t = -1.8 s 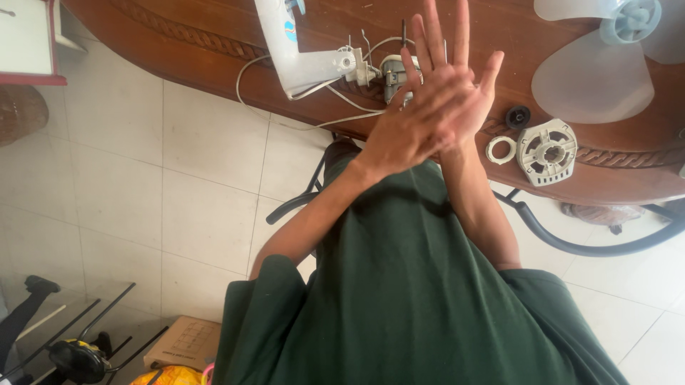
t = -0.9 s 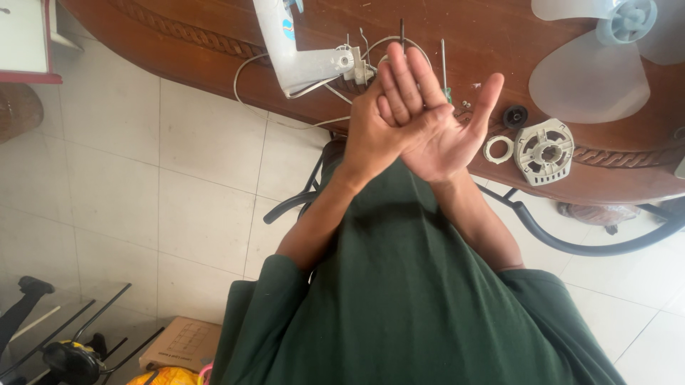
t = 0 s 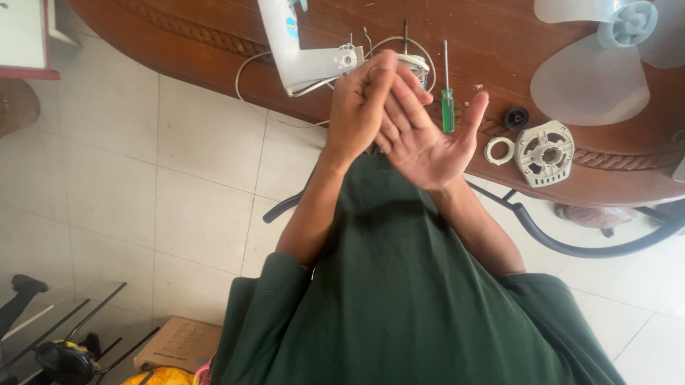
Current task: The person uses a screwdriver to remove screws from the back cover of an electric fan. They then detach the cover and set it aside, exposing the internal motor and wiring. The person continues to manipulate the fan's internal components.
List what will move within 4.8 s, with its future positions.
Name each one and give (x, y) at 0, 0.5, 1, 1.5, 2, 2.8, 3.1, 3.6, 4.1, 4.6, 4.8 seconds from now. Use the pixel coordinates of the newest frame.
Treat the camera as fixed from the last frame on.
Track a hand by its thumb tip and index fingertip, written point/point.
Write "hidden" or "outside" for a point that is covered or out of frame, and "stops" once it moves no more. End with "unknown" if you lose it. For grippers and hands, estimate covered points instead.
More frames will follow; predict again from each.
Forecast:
left hand: (390, 54)/(416, 74) (442, 139)/(459, 100) (469, 147)/(471, 141) (395, 56)/(449, 62) (338, 52)/(413, 12) (324, 66)/(388, 25) (319, 68)/(380, 30) (363, 90)/(375, 92) (377, 111)/(388, 105) (437, 137)/(412, 118) (437, 137)/(412, 117)
right hand: (490, 101)/(390, 81) (487, 107)/(387, 174) (466, 130)/(386, 209) (426, 137)/(370, 133) (439, 99)/(442, 42) (520, 70)/(486, 25) (513, 75)/(479, 35) (485, 118)/(479, 109) (475, 127)/(476, 113) (451, 131)/(472, 120) (448, 130)/(471, 120)

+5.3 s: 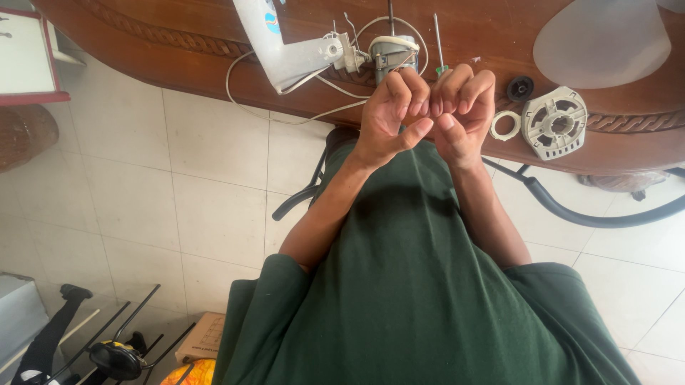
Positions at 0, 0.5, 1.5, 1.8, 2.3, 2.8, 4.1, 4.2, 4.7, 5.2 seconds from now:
left hand: (430, 125)/(399, 111) (428, 126)/(400, 112) (381, 126)/(385, 110) (382, 130)/(384, 114) (379, 150)/(383, 133) (483, 185)/(489, 126) (338, 94)/(435, 67) (343, 96)/(440, 72) (410, 146)/(434, 95) (420, 150)/(434, 99)
right hand: (440, 119)/(465, 104) (441, 121)/(465, 106) (474, 131)/(482, 111) (479, 133)/(486, 115) (483, 137)/(489, 121) (505, 86)/(446, 52) (366, 202)/(396, 114) (370, 208)/(398, 121) (375, 221)/(396, 138) (377, 220)/(394, 144)

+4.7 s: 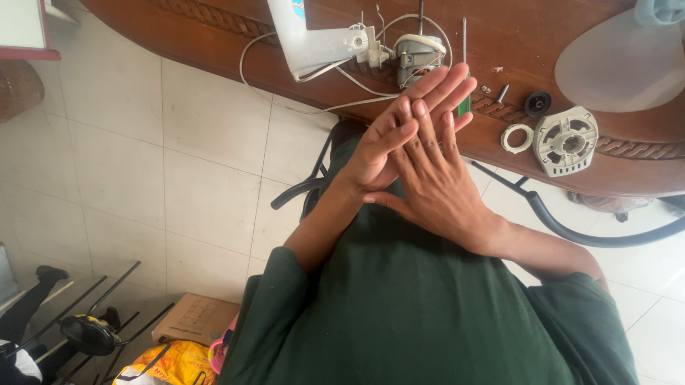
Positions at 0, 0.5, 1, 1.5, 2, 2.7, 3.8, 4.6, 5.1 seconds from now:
white fan stand with motor: (353, 42) (353, 42) (353, 42) (353, 42) (353, 42) (334, 55) (346, 45) (350, 49) (347, 55)
left hand: (410, 122)/(440, 73) (419, 129)/(439, 77) (416, 130)/(436, 77) (387, 89)/(426, 68) (351, 70)/(339, 28) (352, 85)/(351, 43) (361, 67)/(346, 39) (360, 68)/(349, 40) (356, 76)/(353, 43)
right hand: (365, 202)/(395, 117) (368, 201)/(393, 124) (368, 203)/(391, 123) (385, 176)/(389, 110) (394, 129)/(401, 108) (378, 75)/(394, 55) (363, 82)/(392, 51) (370, 81)/(389, 54) (372, 86)/(391, 56)

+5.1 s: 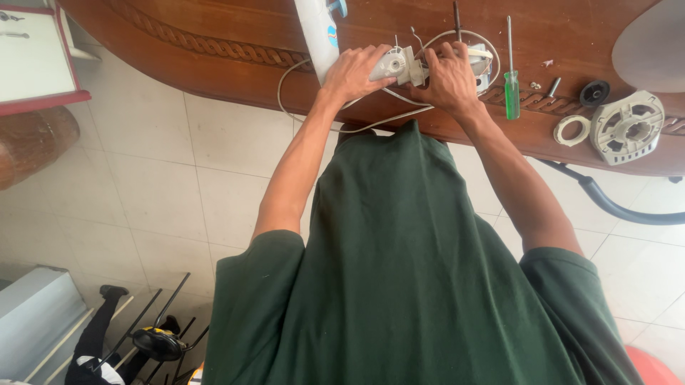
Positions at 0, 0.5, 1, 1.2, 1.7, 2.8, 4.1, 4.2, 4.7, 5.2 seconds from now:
metal bolt: (553, 87) (553, 87) (553, 87) (553, 87) (553, 87) (553, 87) (442, 89) (425, 78) (405, 68) (407, 69)
left hand: (395, 81)/(389, 46) (397, 73)/(389, 45) (396, 74)/(389, 46) (395, 76)/(389, 46) (395, 77)/(390, 45) (400, 73)/(396, 43) (386, 77)/(384, 52) (382, 84)/(382, 58) (380, 93)/(385, 65) (396, 79)/(397, 64)
right hand: (410, 88)/(430, 54) (408, 85)/(427, 54) (409, 87)/(427, 56) (409, 87)/(427, 56) (408, 86)/(429, 60) (550, 105)/(568, 93) (450, 99)/(452, 94) (429, 89)/(431, 86) (409, 78)/(412, 74) (415, 74)/(417, 74)

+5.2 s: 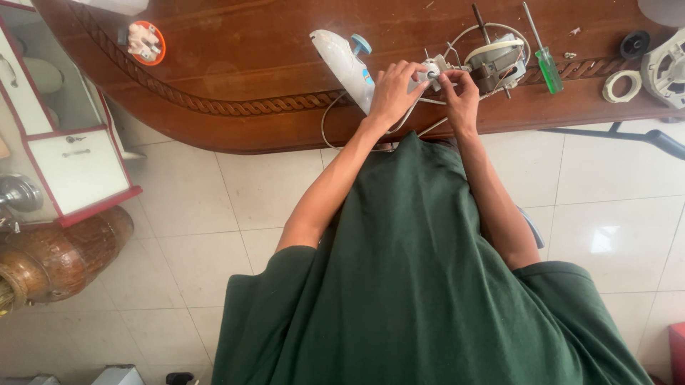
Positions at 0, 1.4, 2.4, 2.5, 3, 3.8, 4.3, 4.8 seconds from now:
white fan stand with motor: (426, 72) (440, 55) (446, 42) stops
metal bolt: (432, 75) (451, 58) (453, 42) stops
left hand: (426, 84)/(424, 71) (462, 68)/(444, 52) (444, 57)/(436, 32) stops
right hand: (441, 77)/(442, 77) (457, 60)/(454, 48) (454, 49)/(460, 35) (453, 49)/(458, 33) (458, 47)/(455, 37) (457, 47)/(455, 37) (454, 53)/(457, 31) (455, 48)/(459, 38)

